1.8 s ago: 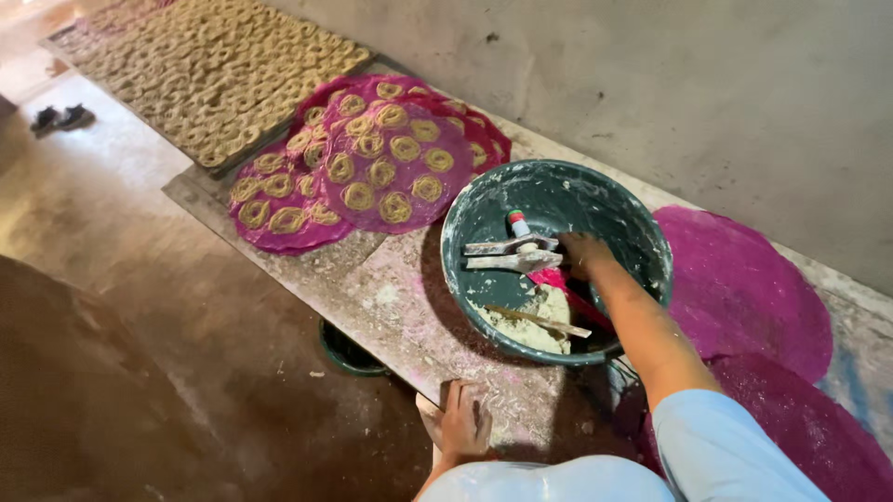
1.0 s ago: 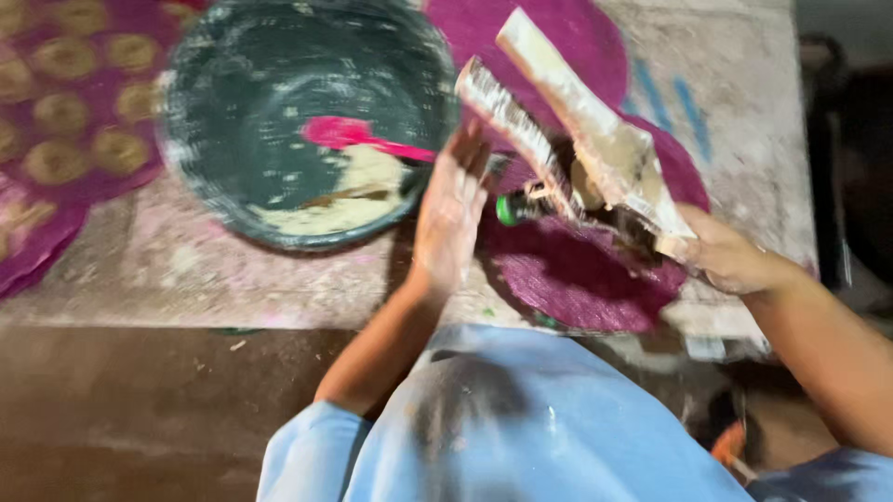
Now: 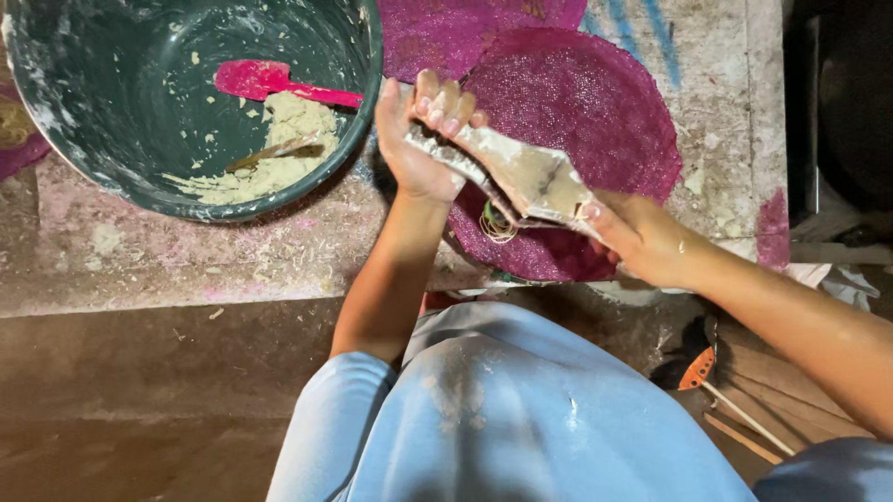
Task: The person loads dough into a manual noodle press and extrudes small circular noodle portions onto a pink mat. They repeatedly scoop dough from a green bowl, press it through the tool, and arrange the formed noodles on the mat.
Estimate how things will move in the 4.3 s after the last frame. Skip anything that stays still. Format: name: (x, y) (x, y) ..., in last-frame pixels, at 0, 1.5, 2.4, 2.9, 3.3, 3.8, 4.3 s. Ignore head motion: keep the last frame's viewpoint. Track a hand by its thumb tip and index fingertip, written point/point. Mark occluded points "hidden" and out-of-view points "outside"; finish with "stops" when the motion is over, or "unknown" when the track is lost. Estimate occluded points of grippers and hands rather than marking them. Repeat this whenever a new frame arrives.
wooden hand noodle press: (519, 179) (705, 96) (687, 110) (721, 114) (738, 98) (855, 145) (803, 344)
left hand: (389, 84)/(420, 118) (594, 156)/(598, 130) (568, 36)/(615, 63) (607, 39)/(670, 55) (668, 94)/(658, 110) outside (832, 353)/(835, 310)
right hand: (593, 208)/(585, 227) (782, 142)/(739, 161) (765, 123)/(743, 127) (802, 129)/(783, 149) (819, 123)/(789, 147) outside outside

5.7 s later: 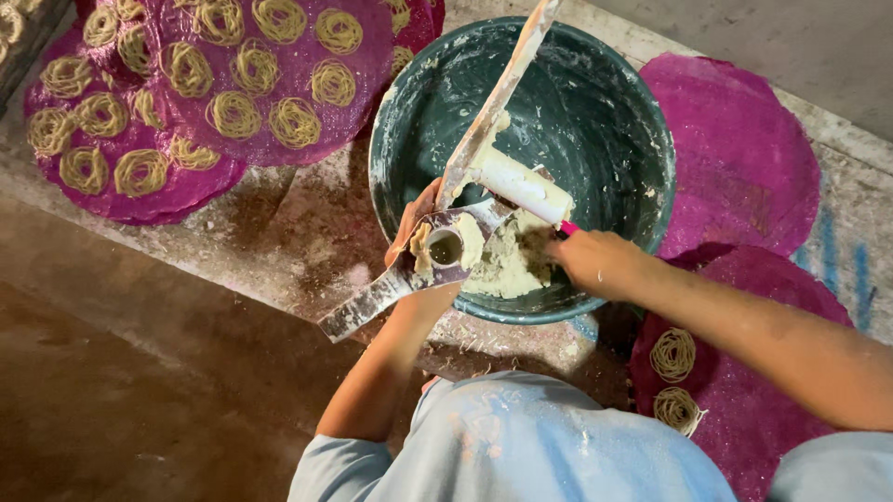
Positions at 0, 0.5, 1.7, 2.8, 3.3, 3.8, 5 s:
wooden hand noodle press: (449, 230) (454, 220) (516, 178) (551, 232) (538, 216) (483, 166) (430, 125)
flat wooden dough scooping stick: (537, 244) (519, 275) (537, 143) (555, 220) (545, 228) (572, 207) (615, 81)
left hand: (473, 217)/(444, 173) (483, 213)/(461, 170) (513, 196)/(501, 118) (581, 274)/(584, 184) (544, 243)/(564, 172) (512, 190)/(527, 129) (411, 211)/(428, 169)
right hand: (575, 266)/(556, 257) (561, 323)/(526, 285) (621, 262)/(612, 199) (622, 288)/(604, 264) (626, 288)/(616, 270) (706, 289)/(687, 257) (723, 149)/(716, 91)

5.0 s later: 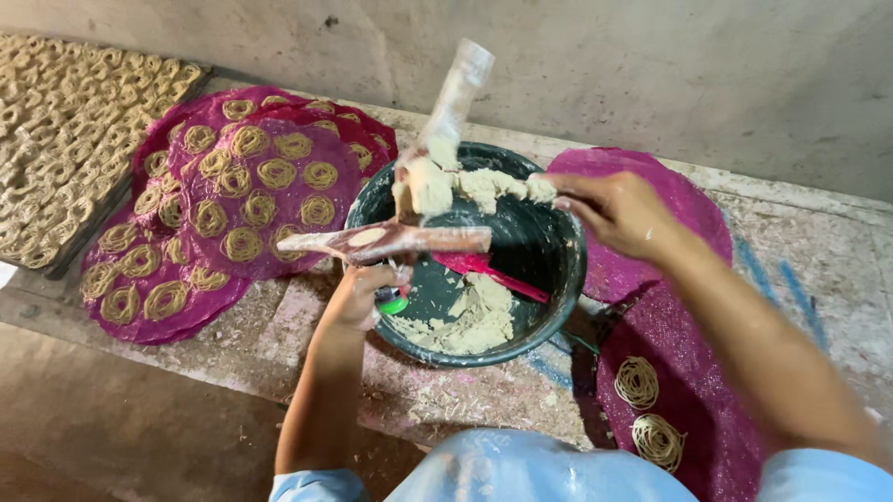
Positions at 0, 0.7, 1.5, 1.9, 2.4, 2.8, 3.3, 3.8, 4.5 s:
wooden hand noodle press: (405, 223) (559, 317) (823, 404) outside (851, 432) (861, 421) (856, 404) (822, 386) outside
flat wooden dough scooping stick: (509, 185) (521, 224) (531, 260) stops
left hand: (400, 273)/(407, 248) (514, 379)/(528, 329) (795, 465)/(819, 415) (766, 392)/(841, 335) (748, 338)/(769, 304) (732, 318)/(753, 304) (742, 299)/(769, 287) (718, 367)/(714, 352) (809, 283)/(836, 282)
right hand: (557, 206)/(544, 180) (680, 297)/(585, 227) outside outside outside outside outside outside/(865, 454) outside

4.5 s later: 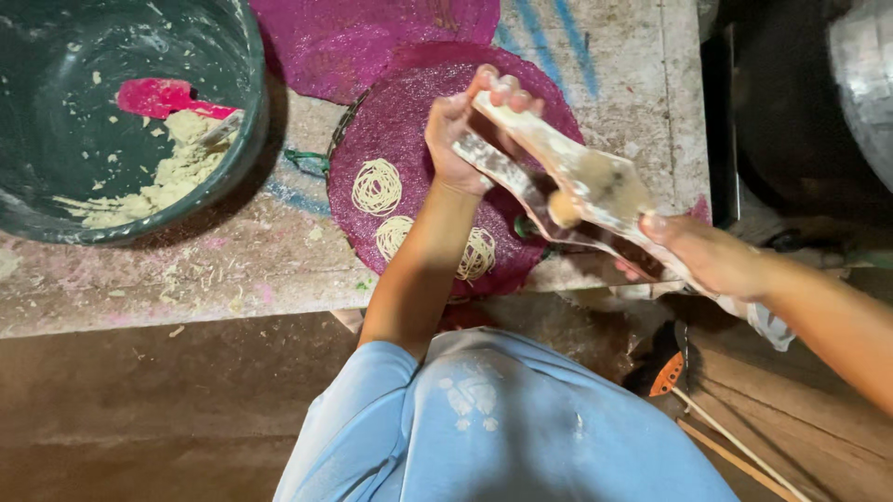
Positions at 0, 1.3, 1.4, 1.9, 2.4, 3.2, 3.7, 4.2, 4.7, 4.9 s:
wooden hand noodle press: (575, 188) (575, 144) (578, 137) (527, 148) (498, 133) (498, 124) (588, 151) (595, 109) (610, 88) (605, 82)
left hand: (459, 95)/(483, 86) (508, 131)/(519, 133) (506, 162)/(509, 138) (357, 66)/(412, 44) (349, 56)/(380, 71) (431, 104)/(456, 100) (451, 46)/(507, 43) (484, 16)/(511, 37) outside/(519, 12) outside
right hand: (647, 220)/(622, 259) (643, 181)/(626, 201) (655, 175)/(625, 192) (595, 157)/(585, 213) (571, 144)/(565, 175) (564, 142)/(565, 175) (661, 162)/(636, 210) (665, 125)/(667, 168) (675, 107)/(677, 139) (664, 102)/(661, 137)

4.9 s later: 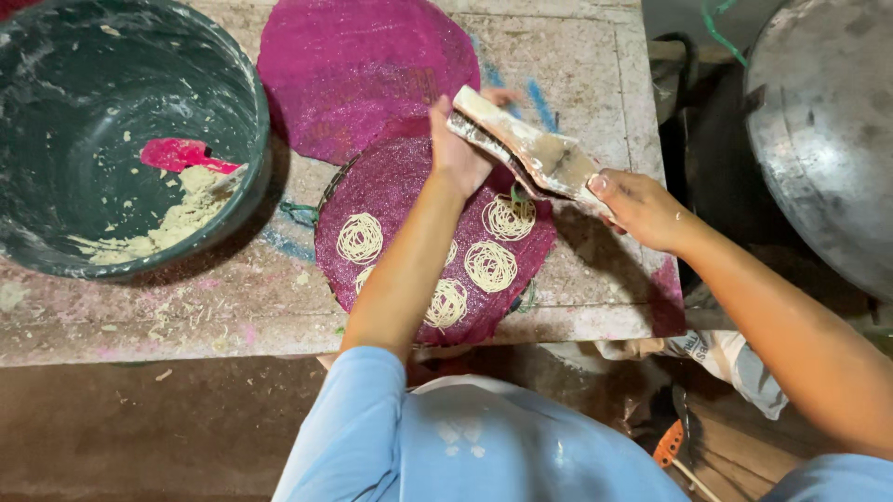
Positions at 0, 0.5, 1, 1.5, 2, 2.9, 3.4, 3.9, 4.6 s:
wooden hand noodle press: (544, 163) (568, 141) (620, 151) (653, 162) (563, 160) (490, 159) (494, 138) (457, 114) (105, 239)
left hand: (451, 96)/(500, 96) (481, 199)/(487, 183) (493, 215)/(488, 208) (496, 202)/(501, 196) (476, 126)/(489, 115) (397, 89)/(405, 113) (415, 95)/(472, 108) (426, 180)/(414, 136) (84, 232)/(101, 187)
right hand: (594, 181)/(598, 209) (620, 177)/(607, 202) (674, 206)/(627, 221) (705, 220)/(645, 227) (619, 194)/(595, 227) (544, 165)/(545, 176) (547, 149)/(555, 169) (515, 174)/(514, 150) (208, 238)/(220, 226)

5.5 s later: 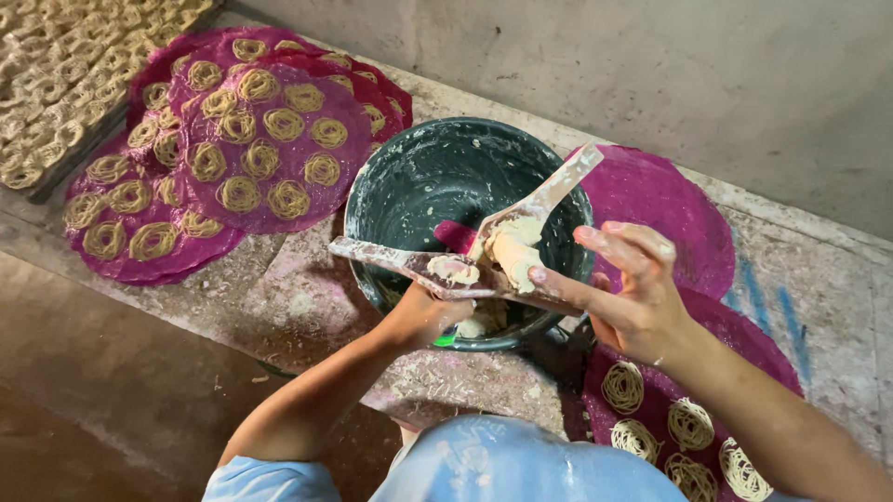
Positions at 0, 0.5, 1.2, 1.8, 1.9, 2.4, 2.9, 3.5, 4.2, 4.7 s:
wooden hand noodle press: (474, 262) (473, 256) (451, 249) (415, 261) (415, 262) (416, 260) (393, 224) (436, 208) (431, 175) (433, 181)
flat wooden dough scooping stick: hidden hidden hidden (503, 262) (500, 263) (488, 287) (537, 237) (490, 179) (494, 234) (520, 217)
left hand: (469, 308)/(477, 297) (469, 303)/(476, 288) (455, 290)/(456, 276) (433, 252)/(413, 233) (433, 251)/(415, 236) (441, 257)/(421, 238) (402, 238)/(368, 184) (467, 225)/(446, 187) (465, 192)/(411, 124) (448, 198)/(406, 131)
right hand: (599, 273)/(540, 279) (537, 292)/(542, 273) (626, 255)/(603, 251) (536, 266)/(524, 257) (536, 265)/(524, 257) (516, 303)/(496, 301) (575, 243)/(552, 229) (589, 238)/(541, 191) (540, 269)/(523, 234) (557, 239)/(539, 214)

